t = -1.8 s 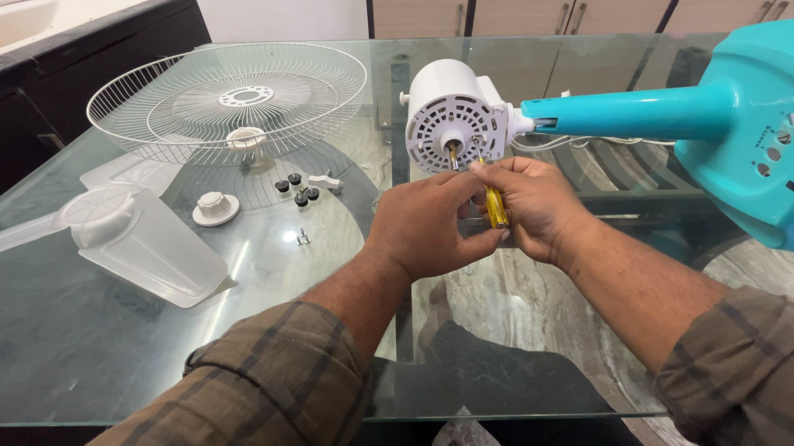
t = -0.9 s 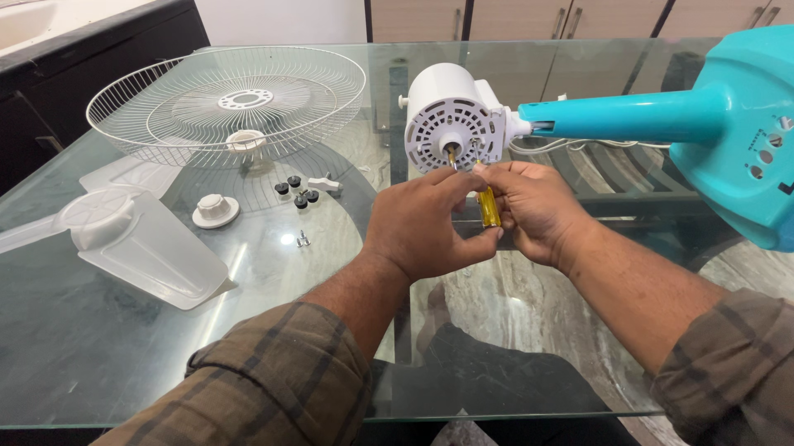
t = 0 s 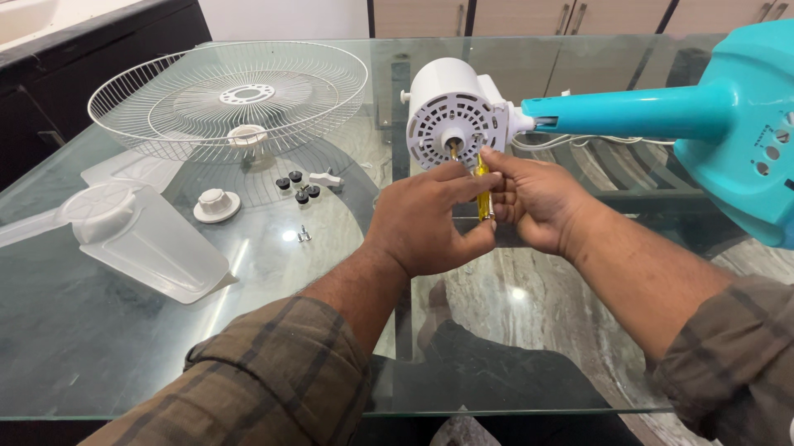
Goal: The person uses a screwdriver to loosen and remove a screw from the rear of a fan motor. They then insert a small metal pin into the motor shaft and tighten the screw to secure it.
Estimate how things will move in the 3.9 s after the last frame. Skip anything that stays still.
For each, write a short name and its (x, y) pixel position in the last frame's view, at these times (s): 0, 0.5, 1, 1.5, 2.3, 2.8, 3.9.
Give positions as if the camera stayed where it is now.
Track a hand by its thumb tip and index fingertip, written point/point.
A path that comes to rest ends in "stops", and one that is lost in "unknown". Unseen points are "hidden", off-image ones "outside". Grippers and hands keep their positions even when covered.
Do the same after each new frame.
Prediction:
left hand: (485, 231)/(493, 181) (490, 232)/(487, 181) (505, 231)/(486, 184) (500, 229)/(489, 182) (493, 235)/(485, 187) stops

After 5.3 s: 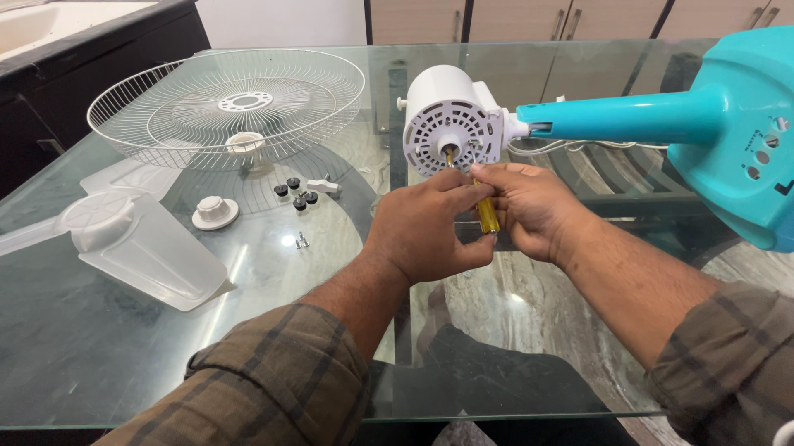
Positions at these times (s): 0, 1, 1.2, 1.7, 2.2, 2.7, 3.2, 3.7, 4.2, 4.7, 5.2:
left hand: (486, 244)/(485, 190) (483, 246)/(487, 194) (485, 247)/(488, 195) (481, 240)/(485, 191) (493, 247)/(474, 195) (500, 239)/(471, 223) (482, 240)/(464, 217) (491, 245)/(475, 205) (478, 237)/(477, 201) (485, 242)/(473, 199) (482, 236)/(475, 182)
right hand: (482, 162)/(471, 175) (484, 165)/(471, 179) (487, 166)/(471, 179) (483, 164)/(470, 178) (486, 167)/(470, 177) (486, 165)/(473, 174) (478, 181)/(478, 171) (485, 177)/(481, 165) (479, 177)/(479, 176) (481, 181)/(482, 171) (487, 169)/(481, 175)

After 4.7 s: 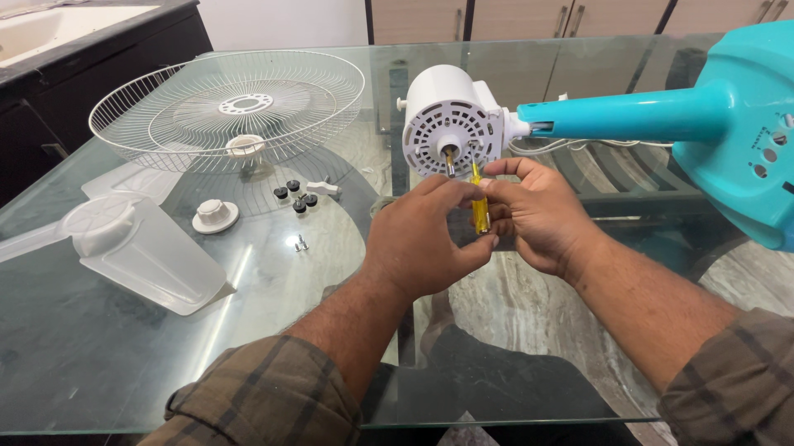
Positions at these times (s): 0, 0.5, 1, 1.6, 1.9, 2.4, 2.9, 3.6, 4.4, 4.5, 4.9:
left hand: (488, 243)/(475, 199) (485, 237)/(477, 182) (494, 244)/(470, 203) (477, 242)/(471, 201) (476, 244)/(471, 199) (484, 246)/(467, 202) (486, 243)/(474, 202) (488, 243)/(487, 201) stops
right hand: (483, 180)/(484, 170) (488, 169)/(483, 175) (489, 178)/(487, 168) (479, 182)/(479, 180) (475, 182)/(473, 184) stops

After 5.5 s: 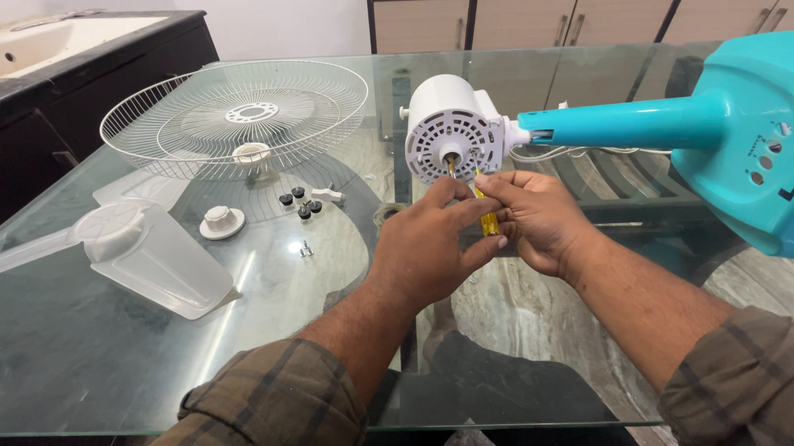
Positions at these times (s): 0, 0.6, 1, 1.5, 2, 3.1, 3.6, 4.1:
yellow-handled screwdriver: (486, 211) (487, 211) (485, 212) (483, 212) (483, 212) (406, 176) (397, 179) hidden
left hand: (500, 249)/(491, 208) (491, 248)/(482, 204) (491, 255)/(488, 205) (488, 249)/(482, 204) (486, 250)/(483, 204) (423, 182)/(416, 166) (413, 178)/(406, 163) unknown
right hand: (487, 176)/(480, 189) (491, 176)/(476, 189) (489, 178)/(475, 189) (488, 177)/(474, 191) (490, 179)/(477, 192) (497, 178)/(487, 182) (483, 154)/(472, 165) (484, 139)/(482, 154)

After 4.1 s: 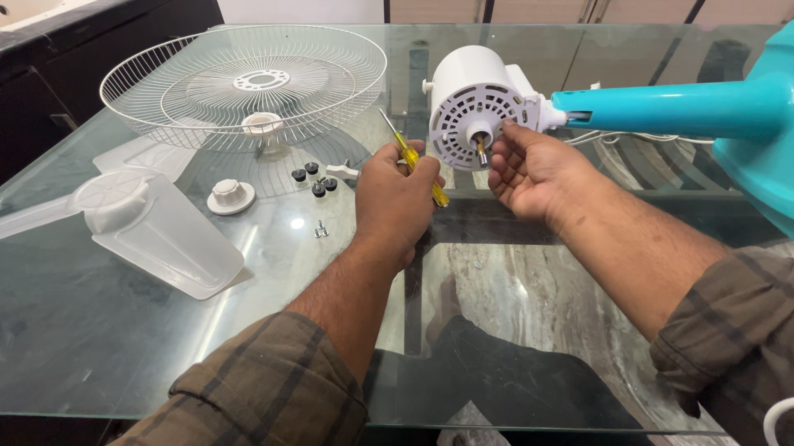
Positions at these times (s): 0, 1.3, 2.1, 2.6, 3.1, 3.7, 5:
yellow-handled screwdriver: hidden (432, 167) (486, 190) (478, 187) (476, 192) (466, 193) (463, 189)
small metal screw: hidden hidden (521, 160) (518, 157) (509, 161) (506, 164) (503, 164)
right hand: (508, 123)/(504, 139) (504, 132)/(504, 141) (533, 156)/(530, 164) (531, 157)/(521, 149) (521, 165)/(511, 153) (516, 168)/(504, 155) (514, 162)/(499, 159)

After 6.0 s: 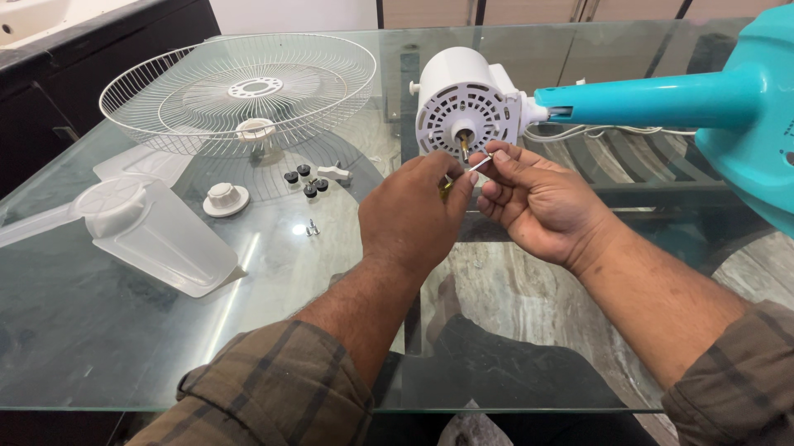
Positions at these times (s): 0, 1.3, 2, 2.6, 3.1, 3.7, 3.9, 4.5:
yellow-handled screwdriver: (450, 182) (443, 179) (405, 170) (383, 164) (359, 181) stops
left hand: (471, 179)/(454, 182) (464, 173)/(447, 176) (379, 194)/(391, 161) (380, 192)/(387, 174) (389, 179)/(333, 172) (414, 195)/(354, 171) (412, 184)/(357, 148) (306, 180)/(299, 175)

